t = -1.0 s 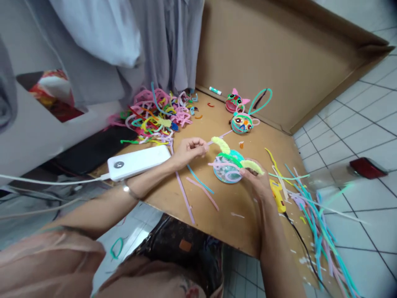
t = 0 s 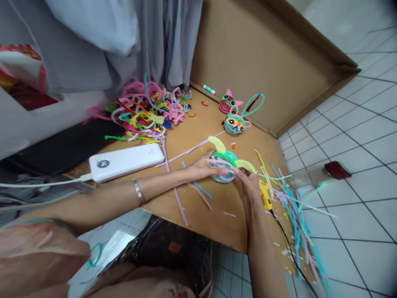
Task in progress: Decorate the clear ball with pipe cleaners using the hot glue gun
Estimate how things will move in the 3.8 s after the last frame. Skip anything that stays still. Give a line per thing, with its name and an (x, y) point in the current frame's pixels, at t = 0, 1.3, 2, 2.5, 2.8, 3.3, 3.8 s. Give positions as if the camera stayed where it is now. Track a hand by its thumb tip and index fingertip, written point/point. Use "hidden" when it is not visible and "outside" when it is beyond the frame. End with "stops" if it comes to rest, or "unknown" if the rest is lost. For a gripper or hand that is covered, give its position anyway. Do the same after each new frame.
clear ball decorated with pipe cleaners and yellow ears: (224, 166) (225, 167) (220, 154) (221, 157) stops
right hand: (233, 169)/(236, 163) (233, 170)/(237, 162) (239, 164)/(243, 165) (224, 166)/(221, 166) (223, 164)/(221, 165) (227, 165)/(219, 161) (226, 165)/(219, 161)

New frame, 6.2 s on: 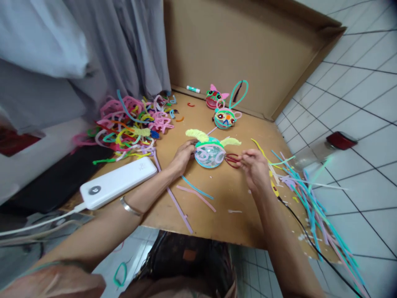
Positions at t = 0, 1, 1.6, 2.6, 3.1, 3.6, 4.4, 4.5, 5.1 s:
left hand: (196, 151)/(200, 143) (197, 151)/(198, 144) (198, 150)/(193, 146) (204, 147)/(193, 149) (204, 148)/(195, 148) (203, 149)/(195, 146) (205, 150)/(198, 149) stops
right hand: (243, 154)/(246, 156) (220, 154)/(225, 156) (223, 154)/(228, 154) (223, 154)/(226, 153) (221, 154)/(225, 155) (223, 156)/(227, 156) stops

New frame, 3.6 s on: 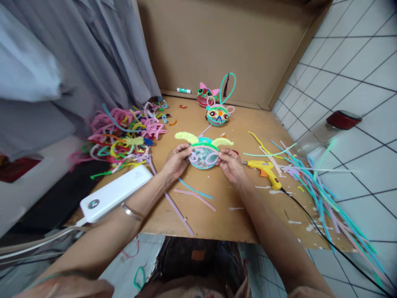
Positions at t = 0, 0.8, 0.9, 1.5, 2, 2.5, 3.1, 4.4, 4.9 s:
left hand: (195, 150)/(188, 147) (197, 150)/(190, 150) (197, 150)/(190, 149) (198, 150)/(192, 148) (198, 149)/(193, 148) (194, 145)/(195, 147) (193, 146)/(191, 153) (192, 146)/(186, 149) (188, 146)/(189, 149)

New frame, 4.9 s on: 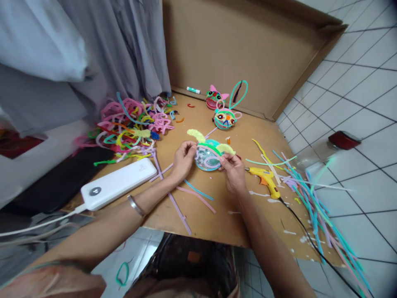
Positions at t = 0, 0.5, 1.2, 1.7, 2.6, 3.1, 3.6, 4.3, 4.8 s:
left hand: (195, 146)/(196, 148) (212, 155)/(196, 147) (208, 152)/(193, 146) (209, 154)/(194, 147) (206, 149)/(192, 146) stops
right hand: (220, 158)/(223, 159) (214, 158)/(218, 160) (216, 161)/(216, 162) (217, 159)/(218, 160) (219, 162)/(211, 159) (219, 163)/(210, 160) (220, 162)/(212, 159) (216, 163)/(208, 158) (260, 179)/(273, 183)

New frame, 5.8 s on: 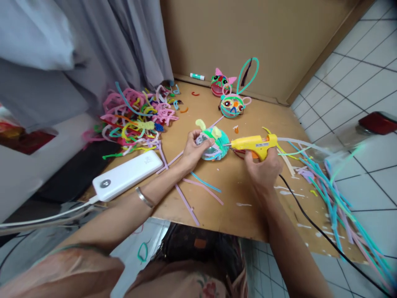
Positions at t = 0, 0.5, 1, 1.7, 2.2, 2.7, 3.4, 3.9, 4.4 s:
right hand: (250, 152)/(259, 147) (246, 152)/(254, 150) (245, 153)/(252, 153) (247, 153)/(254, 154) stops

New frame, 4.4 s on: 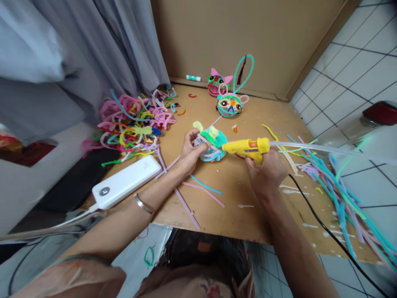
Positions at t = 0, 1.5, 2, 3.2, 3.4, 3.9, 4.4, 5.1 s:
yellow hot glue gun: (251, 147) (250, 147) (250, 148) (266, 142) (273, 142) (272, 152) (258, 150) (268, 158)
right hand: (251, 155)/(255, 152) (250, 154)/(253, 151) (251, 155)/(254, 154) (256, 150)/(263, 148) (264, 147)/(275, 147) (265, 154)/(276, 159) (258, 152)/(256, 150) (226, 150)/(226, 146)

